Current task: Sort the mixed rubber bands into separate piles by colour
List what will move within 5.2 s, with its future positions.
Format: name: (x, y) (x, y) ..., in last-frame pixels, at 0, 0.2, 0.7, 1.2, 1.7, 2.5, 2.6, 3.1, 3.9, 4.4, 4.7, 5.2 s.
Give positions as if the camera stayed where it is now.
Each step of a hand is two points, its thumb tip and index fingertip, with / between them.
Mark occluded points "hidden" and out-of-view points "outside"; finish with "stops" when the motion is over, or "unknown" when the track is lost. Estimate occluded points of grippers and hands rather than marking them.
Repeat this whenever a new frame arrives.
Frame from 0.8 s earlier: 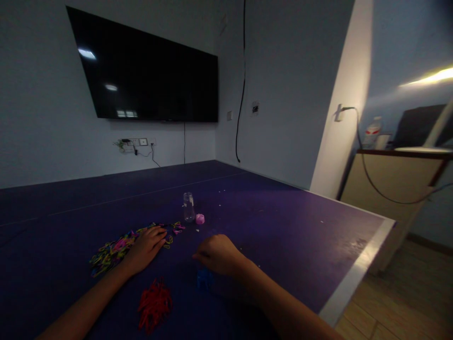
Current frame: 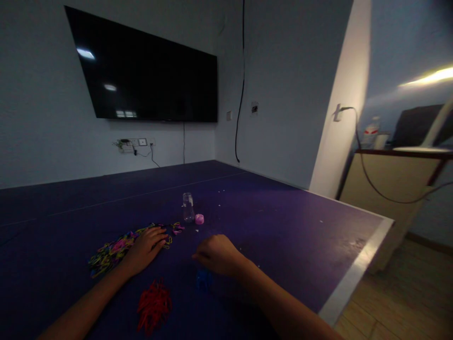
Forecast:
blue rubber band: hidden hidden hidden (182, 228) (192, 241) (198, 257) hidden hidden hidden hidden hidden hidden
left hand: (166, 242)/(169, 239) (165, 242)/(169, 238) (164, 243)/(170, 237) (166, 249)/(182, 239) (169, 258)/(189, 254) (144, 235)/(147, 232) (147, 236)/(149, 233) (153, 235)/(154, 228) (148, 233)/(153, 230) (138, 231)/(143, 228) (152, 235)/(154, 233) (148, 236)/(152, 232)
right hand: (194, 257)/(200, 261) (194, 257)/(200, 261) (195, 257)/(200, 261) (194, 247)/(189, 237) (192, 245)/(190, 247) (198, 257)/(198, 260) (199, 252)/(200, 256) (197, 254)/(199, 257) (187, 261)/(189, 272) (189, 256)/(192, 269) (190, 253)/(201, 261) (190, 256)/(201, 263)

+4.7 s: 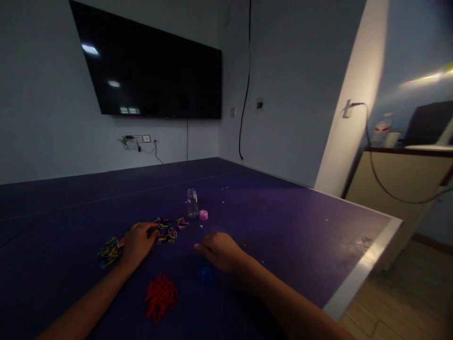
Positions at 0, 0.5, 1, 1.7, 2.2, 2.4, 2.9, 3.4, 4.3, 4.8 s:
left hand: (157, 229)/(159, 227) (153, 231)/(157, 227) (154, 226)/(155, 221) (154, 226)/(154, 222) (151, 225)/(155, 221) (151, 225)/(154, 221) (148, 224)/(151, 221) (154, 223)/(154, 220) (162, 229)/(167, 229) (161, 229)/(166, 228)

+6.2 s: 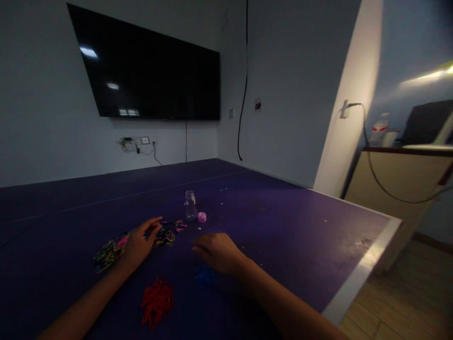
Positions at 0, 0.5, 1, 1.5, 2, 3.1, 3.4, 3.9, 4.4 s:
blue rubber band: (160, 226) (188, 248) (201, 268) hidden hidden hidden hidden hidden hidden
blue rubber band: hidden hidden hidden hidden hidden (180, 243) (189, 251) (203, 268) hidden
left hand: (161, 226)/(162, 219) (191, 246)/(191, 230) (153, 232)/(153, 235) (155, 234)/(157, 236) (154, 234)/(158, 235) (180, 244)/(179, 244) (189, 253)/(188, 250) (157, 232)/(157, 235) (152, 233)/(155, 232)
right hand: (195, 249)/(192, 248) (191, 251)/(186, 253) (203, 270)/(202, 271) (200, 247)/(201, 251) (188, 280)/(188, 266) (194, 247)/(188, 239) (191, 255)/(190, 254) (206, 268)/(203, 271) (208, 254)/(198, 256)

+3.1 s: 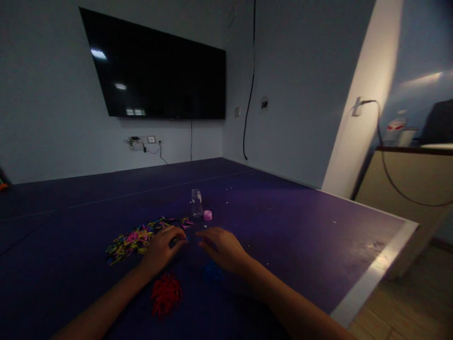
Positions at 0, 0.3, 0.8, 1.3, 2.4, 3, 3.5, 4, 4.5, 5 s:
blue rubber band: (187, 240) (196, 248) (209, 265) hidden hidden hidden hidden hidden hidden hidden
left hand: (187, 241)/(185, 241) (196, 250)/(195, 247) (164, 228)/(164, 232) (159, 229)/(162, 228) (159, 232)/(165, 232) (155, 228)/(158, 229) (163, 231)/(164, 235) (165, 229)/(167, 229) (170, 233)/(173, 229) (169, 231)/(173, 230)
right hand: (201, 245)/(194, 237) (197, 251)/(197, 251) (212, 265)/(209, 268) (214, 252)/(204, 253) stops

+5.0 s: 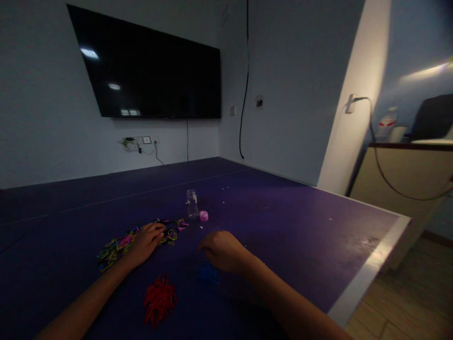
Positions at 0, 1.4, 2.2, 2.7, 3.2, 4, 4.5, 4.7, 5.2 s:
blue rubber band: hidden (159, 225) (199, 232) (205, 266) hidden hidden hidden hidden hidden
left hand: (164, 233)/(169, 232) (160, 228)/(165, 223) (190, 250)/(203, 239) (159, 227)/(158, 231) (155, 224)/(155, 231) (120, 237)/(125, 236) (103, 263)/(103, 267) (105, 263)/(104, 269) (105, 259)/(107, 264)
right hand: (208, 252)/(198, 253) (207, 249)/(196, 249) (199, 233)/(199, 241) (207, 266)/(211, 270) (219, 300)/(224, 276) (198, 257)/(200, 261) (200, 250)/(204, 256) (203, 246)/(207, 253) (201, 248)/(207, 257)

